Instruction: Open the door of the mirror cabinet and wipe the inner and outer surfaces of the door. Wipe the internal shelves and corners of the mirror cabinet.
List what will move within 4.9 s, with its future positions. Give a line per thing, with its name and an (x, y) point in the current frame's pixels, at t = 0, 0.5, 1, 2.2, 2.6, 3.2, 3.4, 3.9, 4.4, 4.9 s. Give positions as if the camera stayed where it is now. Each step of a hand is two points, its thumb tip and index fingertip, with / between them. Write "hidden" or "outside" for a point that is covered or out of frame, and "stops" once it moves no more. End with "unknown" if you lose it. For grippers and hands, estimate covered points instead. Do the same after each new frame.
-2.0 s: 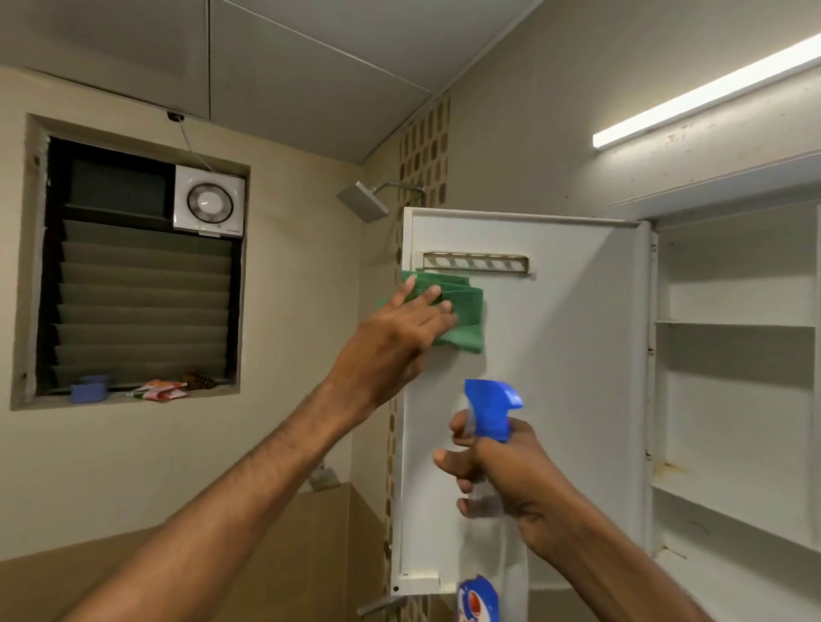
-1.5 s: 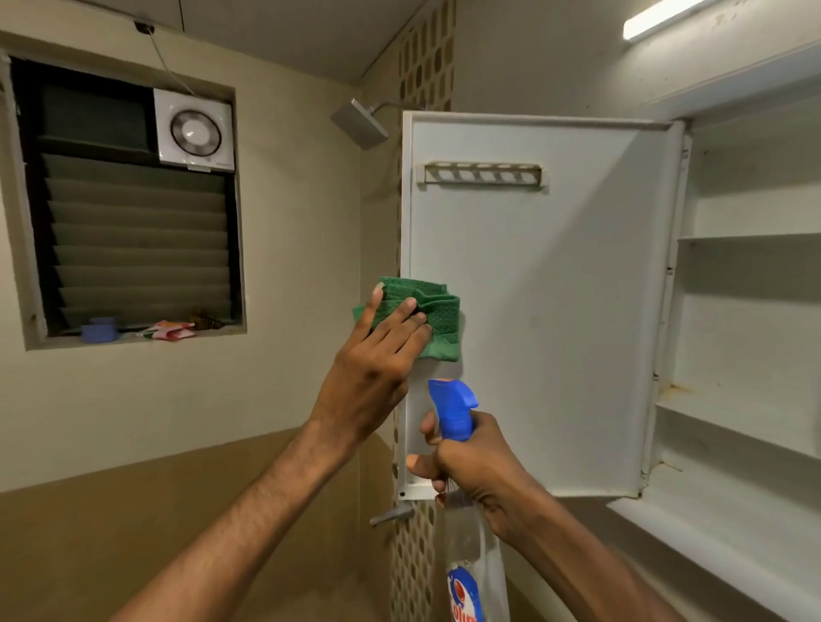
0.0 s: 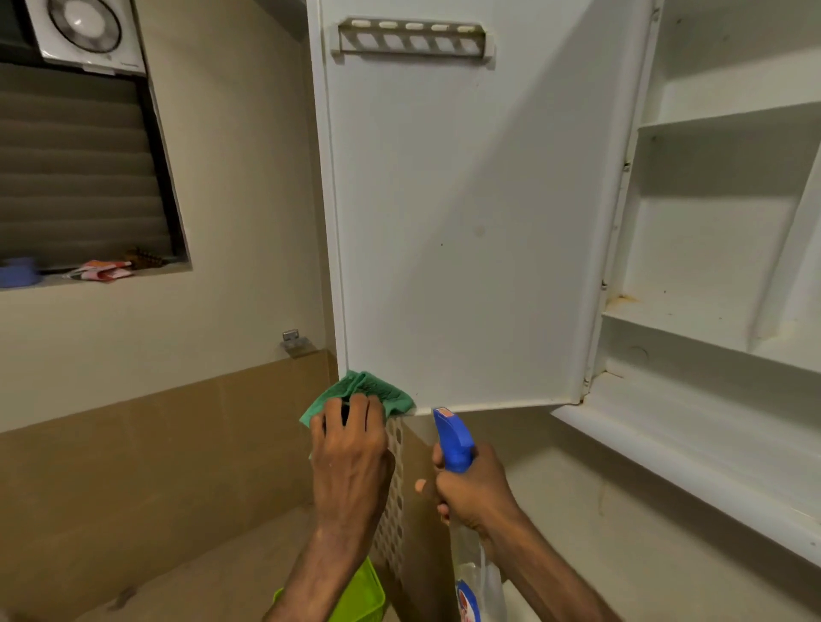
green cleaning cloth: (361, 391) (408, 400) (421, 398) (527, 389) (558, 395) (559, 334) (573, 261) (635, 20) (648, 13) outside
clear spray bottle with blue trigger: (470, 549) (516, 558) (537, 552) (606, 564) (629, 563) (716, 547) (721, 479) (740, 289) (742, 214) (767, 209)
left hand: (355, 446)/(367, 418) (410, 455)/(423, 434) (424, 444)/(435, 425) (532, 442)/(543, 427) (564, 422)/(578, 406) (552, 298)/(560, 316) (565, 219)/(575, 249) (612, 37)/(619, 66) (649, 6)/(662, 25) (699, 32)/outside
right hand: (431, 485)/(433, 466) (473, 477)/(478, 455) (496, 467)/(497, 452) (570, 469)/(572, 456) (604, 512)/(604, 489) (651, 488)/(652, 500) (619, 463)/(649, 429) (690, 139)/(707, 149) (728, 103)/(718, 87) (705, 107)/(719, 101)

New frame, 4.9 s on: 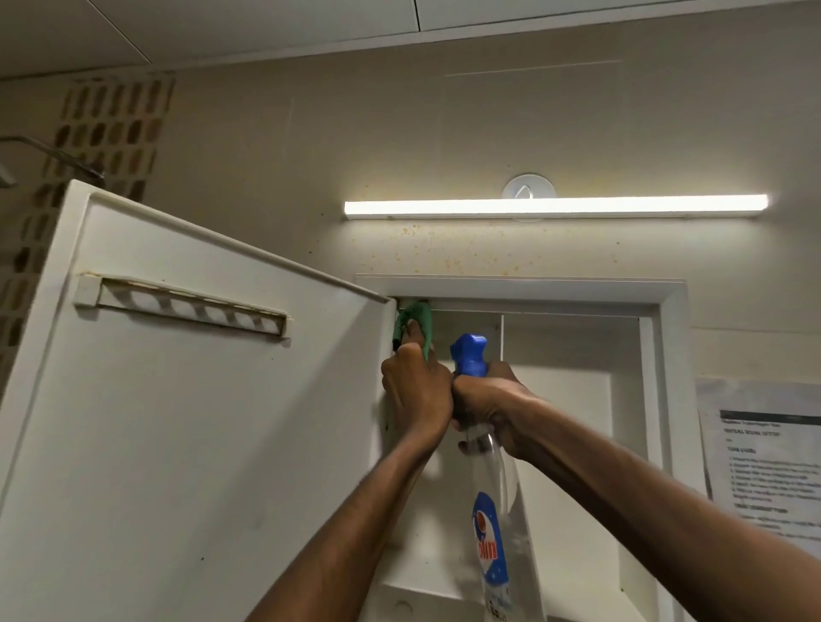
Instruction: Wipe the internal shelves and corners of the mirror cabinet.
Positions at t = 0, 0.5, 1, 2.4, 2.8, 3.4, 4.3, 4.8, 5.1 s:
green cleaning cloth: (416, 321) (419, 325) (423, 330) (449, 390) (438, 388) (421, 384) (442, 388) (455, 391) (457, 394)
clear spray bottle with blue trigger: (493, 487) (485, 505) (508, 514) (521, 557) (486, 540) (490, 542) (555, 598) (546, 602) (560, 616)
left hand: (428, 350)/(420, 324) (427, 363)/(429, 350) (442, 358)/(441, 355) (449, 384)/(461, 381) unknown
right hand: (441, 402)/(449, 401) (433, 415)/(442, 407) (461, 431)/(466, 413) (467, 467)/(476, 441) (432, 453)/(440, 436) (432, 452)/(443, 434) (493, 479)/(495, 470) (487, 480)/(490, 473) (497, 485)/(500, 480)

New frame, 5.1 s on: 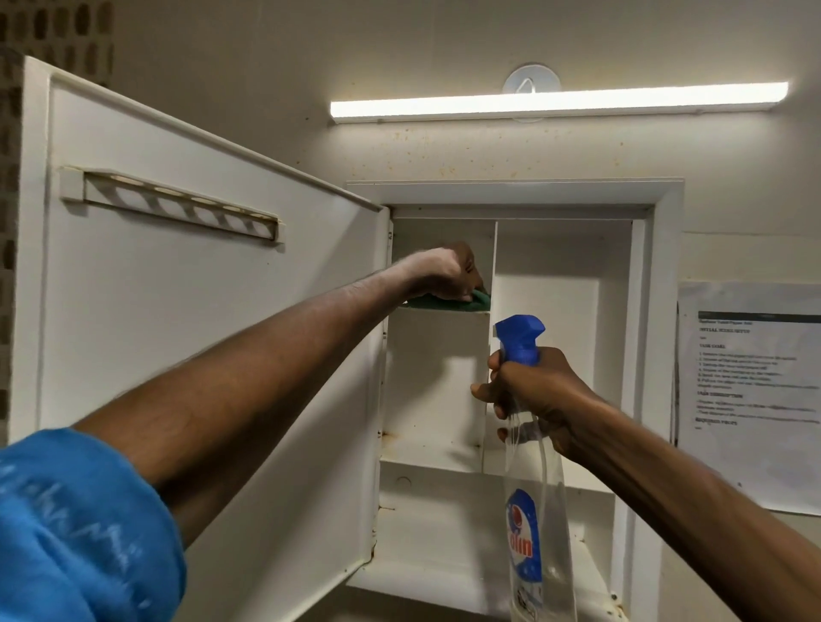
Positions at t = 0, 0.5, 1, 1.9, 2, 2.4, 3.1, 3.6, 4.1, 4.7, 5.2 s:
green cleaning cloth: (450, 301) (483, 307) (454, 390) (397, 375) (399, 375) (400, 347) (403, 328) (452, 331) (470, 327) (460, 334) (441, 377)
clear spray bottle with blue trigger: (534, 475) (558, 503) (563, 509) (467, 468) (467, 473) (467, 479) (520, 511) (530, 511) (521, 530) (480, 528) (479, 550)
left hand: (468, 293)/(464, 288) (471, 301)/(473, 296) (416, 359)/(431, 355) (414, 383)/(401, 375) (414, 383)/(399, 368) (411, 357)/(392, 337) (427, 346)/(416, 326) (468, 352)/(467, 336) (455, 349)/(475, 332) (448, 357)/(465, 344) (442, 411)/(481, 386)
right hand: (485, 377)/(488, 373) (510, 391)/(510, 385) (512, 412)/(506, 389) (417, 384)/(424, 376) (422, 386)/(427, 380) (430, 395)/(434, 382) (478, 449)/(476, 418) (489, 461)/(486, 428) (480, 482)/(476, 451) (447, 460)/(453, 440) (445, 486)/(452, 459)

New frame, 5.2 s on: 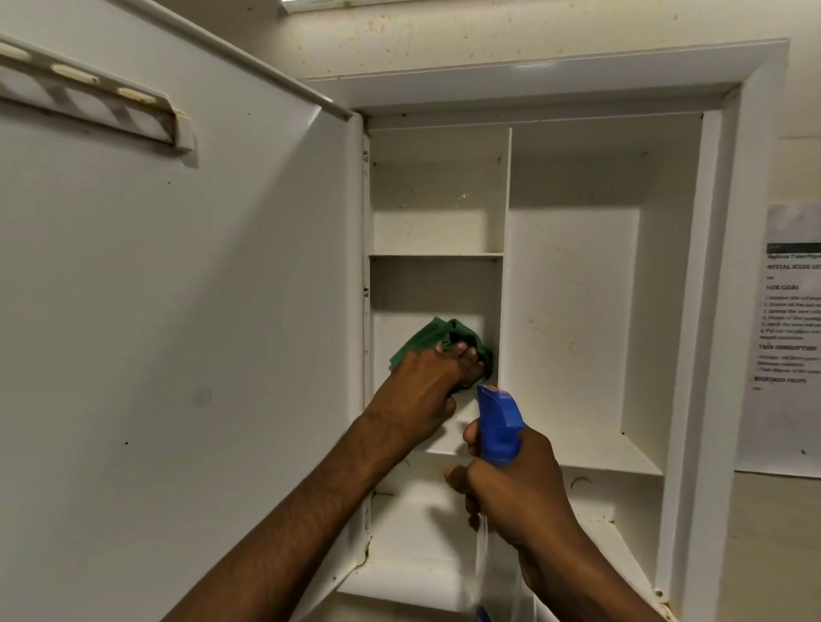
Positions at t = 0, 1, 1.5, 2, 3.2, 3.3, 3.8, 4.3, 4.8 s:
green cleaning cloth: (440, 341) (412, 371) (396, 273) (397, 274) (377, 392) (378, 397) (381, 412) (385, 427) (395, 420)
clear spray bottle with blue trigger: (499, 560) (526, 577) (470, 521) (457, 510) outside outside outside outside outside
left hand: (444, 383)/(491, 350) (398, 356)/(388, 341) (396, 336)/(403, 267) (396, 331)/(411, 267) (401, 368)/(402, 357) (400, 370)/(403, 360) (404, 397)/(408, 385) (407, 410)/(411, 389) (442, 383)/(420, 380)
right hand: (451, 479)/(460, 444) (467, 496)/(484, 458) (425, 439)/(425, 407) (427, 418)/(431, 405) (429, 515)/(431, 501) (406, 527)/(410, 514) (405, 564)/(404, 531) (478, 596)/(475, 560) (454, 542)/(452, 518)

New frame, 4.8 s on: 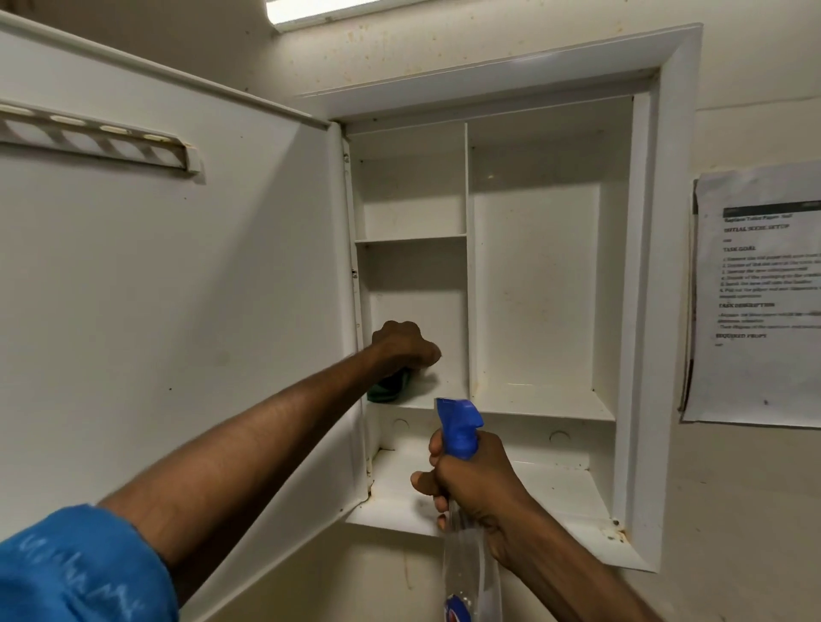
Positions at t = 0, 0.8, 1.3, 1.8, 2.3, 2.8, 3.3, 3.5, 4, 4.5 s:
green cleaning cloth: (390, 383) (438, 394) (446, 394) (391, 482) (397, 478) (389, 433) (399, 425) (404, 425) (438, 428) (496, 430)
clear spray bottle with blue trigger: (470, 553) (482, 555) (479, 583) outside (466, 602) (483, 596) (500, 578) (508, 580) (546, 587) (588, 597)
left hand: (429, 351)/(411, 349) (452, 354)/(448, 366) (445, 375)/(437, 390) (374, 466)/(378, 446) (402, 471)/(389, 462) (398, 442)/(385, 415) (424, 434)/(418, 424) (427, 431)/(420, 419) (461, 436)/(464, 433) (518, 446)/(525, 445)
right hand: (428, 473)/(427, 454) (442, 472)/(446, 462) (433, 499)/(441, 474) (450, 542)/(469, 494) (434, 536)/(440, 510) (453, 511)/(453, 493) (471, 507)/(475, 487) (479, 502)/(480, 485) (506, 506)/(510, 484) (546, 511)/(553, 490)

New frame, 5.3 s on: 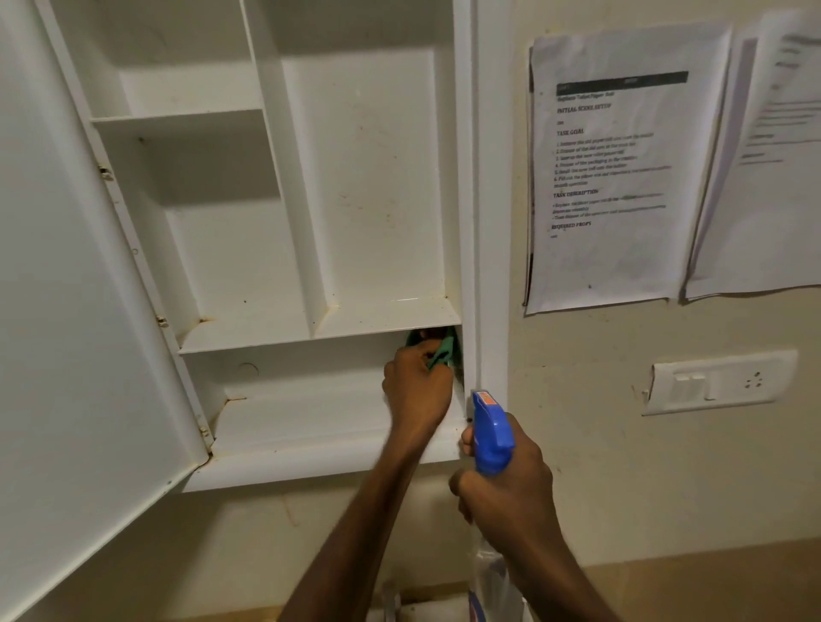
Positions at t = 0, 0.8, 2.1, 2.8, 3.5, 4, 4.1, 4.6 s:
green cleaning cloth: (437, 348) (439, 376) (425, 387) (361, 396) (237, 426) (355, 442) (368, 439) (349, 323)
clear spray bottle with blue trigger: (493, 548) (487, 569) (443, 575) (407, 578) (339, 603) (451, 559) (468, 546) (506, 360)
left hand: (432, 367)/(445, 347) (430, 382)/(429, 369) (386, 391)/(432, 386) (343, 395)/(368, 396) (288, 397)/(274, 399) (399, 388)/(393, 385) (410, 383)/(401, 382) (338, 311)/(342, 306)
right hand: (452, 481)/(466, 436) (445, 490)/(462, 456) (396, 503)/(408, 471) (348, 512)/(364, 465) (276, 538)/(294, 490) (405, 489)/(413, 457) (431, 479)/(434, 448) (440, 379)/(448, 302)

